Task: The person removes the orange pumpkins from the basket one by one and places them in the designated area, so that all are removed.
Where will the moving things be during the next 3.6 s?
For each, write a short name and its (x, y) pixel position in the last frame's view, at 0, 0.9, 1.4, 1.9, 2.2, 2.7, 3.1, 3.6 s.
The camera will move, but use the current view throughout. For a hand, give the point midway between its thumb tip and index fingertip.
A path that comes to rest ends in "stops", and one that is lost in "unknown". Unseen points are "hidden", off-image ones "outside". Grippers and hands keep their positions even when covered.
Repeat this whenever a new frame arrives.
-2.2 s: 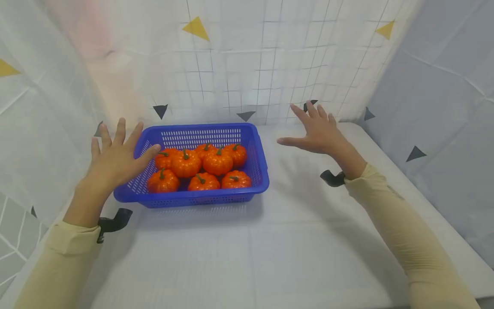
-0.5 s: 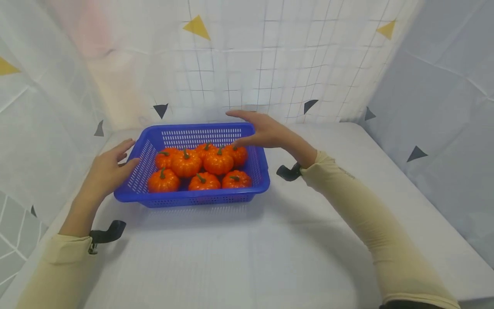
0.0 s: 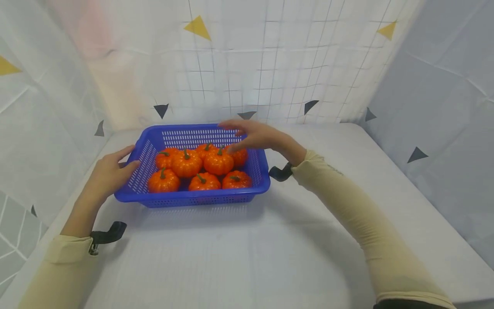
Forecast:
small orange pumpkin: (218, 162) (218, 162) (218, 163) (218, 163) (218, 160) (220, 152) (223, 140) (235, 132)
right hand: (228, 139) (218, 150) (218, 157) (219, 159) (218, 158) (219, 151) (222, 139) (234, 130)

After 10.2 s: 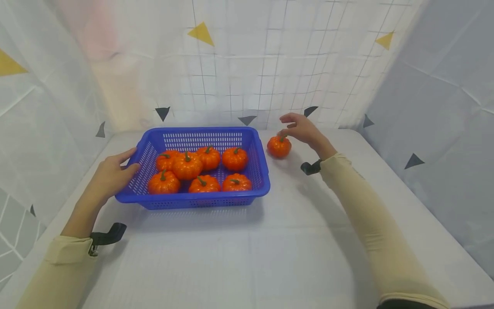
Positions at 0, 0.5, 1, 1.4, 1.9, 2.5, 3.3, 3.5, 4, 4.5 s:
right hand: (284, 127) (272, 121) (256, 124) (242, 124) (224, 126) (214, 131) (202, 145) (200, 149) (197, 154) (193, 160)

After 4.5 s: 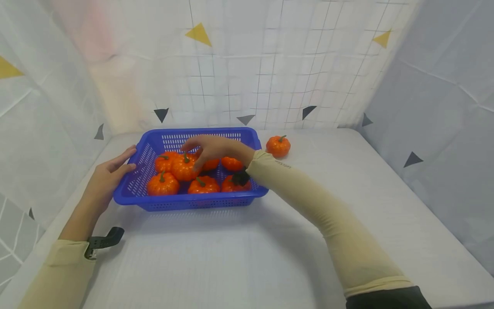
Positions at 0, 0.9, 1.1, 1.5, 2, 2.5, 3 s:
small orange pumpkin: (185, 167) (185, 166) (185, 164) (187, 162) (188, 162) (191, 156) (198, 149)
right hand: (191, 161) (187, 165) (188, 164) (188, 161) (189, 160) (191, 154) (198, 147)

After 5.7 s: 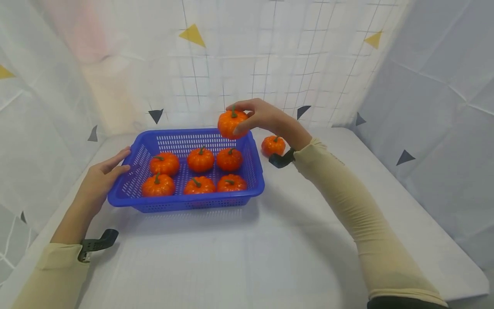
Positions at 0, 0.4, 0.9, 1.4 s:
small orange pumpkin: (233, 124) (241, 124) (251, 122) (258, 120)
right hand: (234, 122) (242, 122) (252, 120) (260, 117)

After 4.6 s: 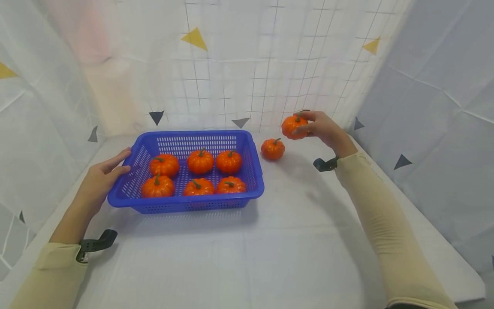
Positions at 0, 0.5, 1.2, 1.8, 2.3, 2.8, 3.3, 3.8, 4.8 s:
small orange pumpkin: (295, 127) (295, 132) (296, 136) (297, 140) (298, 143) (298, 147) stops
right hand: (298, 124) (298, 129) (299, 134) (300, 137) (300, 139) (302, 143) (301, 145) (300, 147) (303, 133)

